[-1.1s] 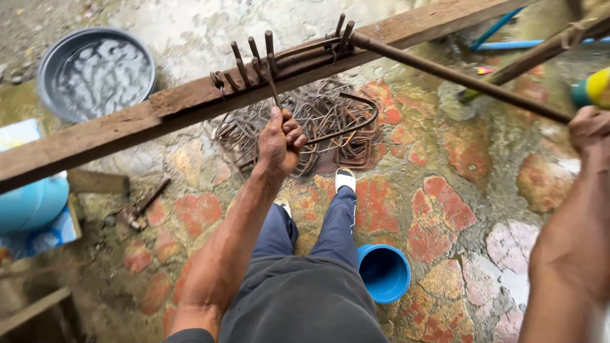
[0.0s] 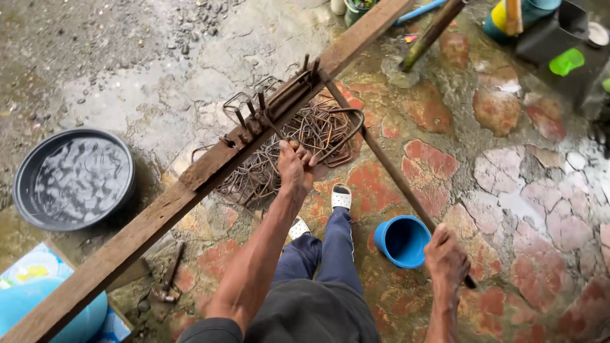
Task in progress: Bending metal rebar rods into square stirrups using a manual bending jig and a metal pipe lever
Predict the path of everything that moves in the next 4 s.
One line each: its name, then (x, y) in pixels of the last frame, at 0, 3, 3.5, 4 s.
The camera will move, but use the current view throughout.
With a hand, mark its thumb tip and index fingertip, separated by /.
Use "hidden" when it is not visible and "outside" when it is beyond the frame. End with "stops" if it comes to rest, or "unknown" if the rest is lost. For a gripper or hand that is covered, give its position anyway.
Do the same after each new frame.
long metal pipe lever: (398, 179) hidden hidden (386, 74)
bent rebar stirrup: (313, 122) (297, 14) (319, 90) (340, 97)
left hand: (281, 142)/(295, 147) outside (341, 120)/(342, 112) (326, 131)/(337, 128)

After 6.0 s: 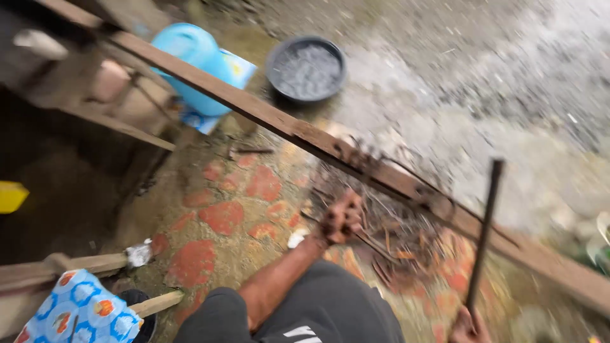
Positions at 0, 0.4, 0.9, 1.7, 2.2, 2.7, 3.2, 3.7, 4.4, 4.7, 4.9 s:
long metal pipe lever: hidden (473, 247) (460, 239) (447, 243) (448, 243) (449, 247) (449, 248) (499, 337) outside (534, 336) (601, 340)
bent rebar stirrup: (400, 208) (398, 214) (388, 207) (391, 209) (389, 211) stops
left hand: (350, 190)/(357, 206) (347, 191)/(352, 205) (339, 192)/(344, 205) (345, 187)/(351, 199) (346, 191)/(349, 203) (346, 193)/(350, 206) (347, 192)/(351, 207) (349, 191)/(348, 207) (348, 191)/(350, 206) stops

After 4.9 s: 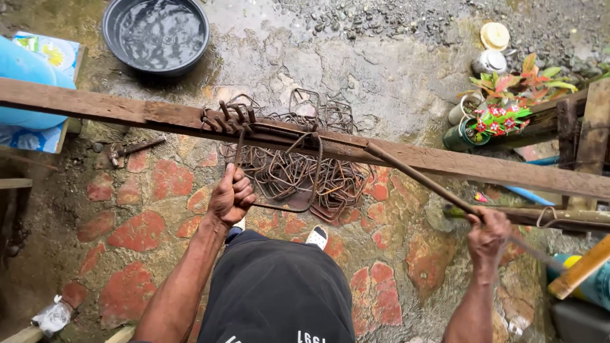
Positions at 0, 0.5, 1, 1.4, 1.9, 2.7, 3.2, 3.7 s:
long metal pipe lever: (464, 206) (448, 162) (447, 169) (448, 170) (434, 169) (442, 162) (432, 195) (422, 230)
bent rebar stirrup: (277, 169) (282, 168) (284, 169) (284, 172) (282, 172) (283, 171) (281, 168) (270, 178)
right hand: (464, 213)/(471, 208) (451, 170)/(459, 160) (445, 175)/(453, 166) (458, 169)/(456, 173) (482, 201)/(489, 199) (526, 204)/(544, 205) unknown

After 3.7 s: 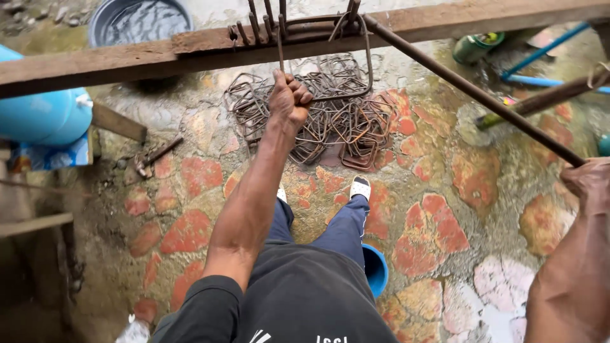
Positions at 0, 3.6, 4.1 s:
long metal pipe lever: (481, 96) (310, 150) (326, 108)
bent rebar stirrup: (325, 59) (336, 53) (334, 54)
left hand: (274, 68)/(287, 81) (296, 63)/(302, 82) (298, 69)/(302, 86)
right hand: (572, 166)/(573, 171) (258, 217)/(249, 229) (294, 130)/(302, 142)

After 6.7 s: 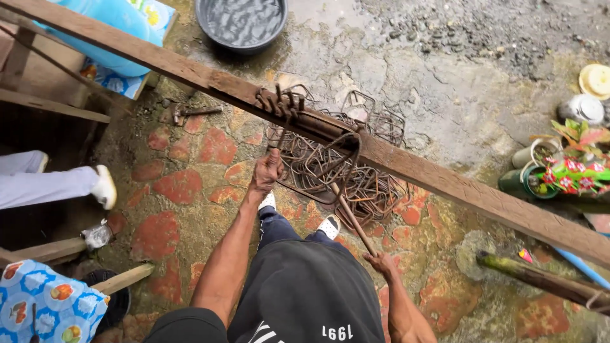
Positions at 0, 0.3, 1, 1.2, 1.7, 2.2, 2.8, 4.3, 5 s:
long metal pipe lever: (362, 236) (370, 241) (380, 238) (380, 231) (388, 240) (388, 249) (392, 262) (446, 277) (424, 254)
left hand: (277, 149)/(278, 169) (281, 151)/(279, 167) (279, 148)/(283, 170) (279, 147)/(280, 169) (277, 148)/(279, 169) (274, 147)/(279, 168) (275, 145)/(279, 165) (268, 149)/(286, 152) (268, 145)/(282, 149)
right hand: (361, 254)/(371, 262) (364, 258)/(374, 268) (366, 246)/(376, 255) (370, 243)/(380, 250) (374, 244)/(382, 249) (371, 250)/(382, 255) (373, 256)/(380, 260) (407, 251)/(410, 235) (405, 249)/(410, 232)

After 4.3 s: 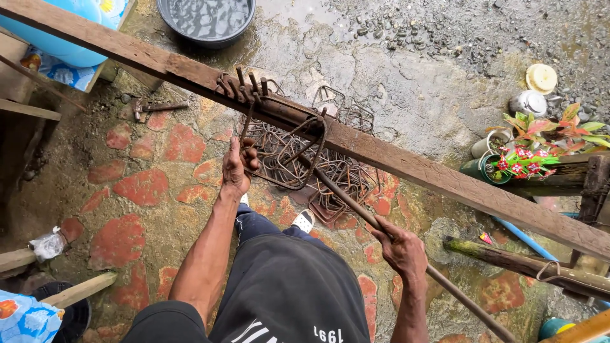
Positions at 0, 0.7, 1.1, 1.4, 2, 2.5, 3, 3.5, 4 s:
long metal pipe lever: (412, 255) (391, 235) (388, 233) (389, 235) (390, 232) (388, 235) (375, 237) (371, 241) (393, 310)
bent rebar stirrup: (282, 143) (284, 142) (283, 140) (283, 140) (282, 137) (283, 138) (284, 126) (288, 126) (262, 161)
left hand: (233, 137)/(253, 141) (233, 133)/(249, 137) (230, 127)/(245, 133) (232, 128)/(246, 133) (231, 125)/(243, 128) (229, 122)/(241, 126) (231, 99)/(231, 105) (232, 142)/(253, 143) (240, 174)/(241, 177)
right hand: (375, 233)/(378, 219) (373, 231)/(377, 215) (372, 233)/(380, 215) (374, 231)/(375, 214) (378, 233)/(382, 216) (378, 237)/(383, 220) (366, 237)/(366, 224) (359, 240)/(358, 229) (374, 282)/(374, 288)

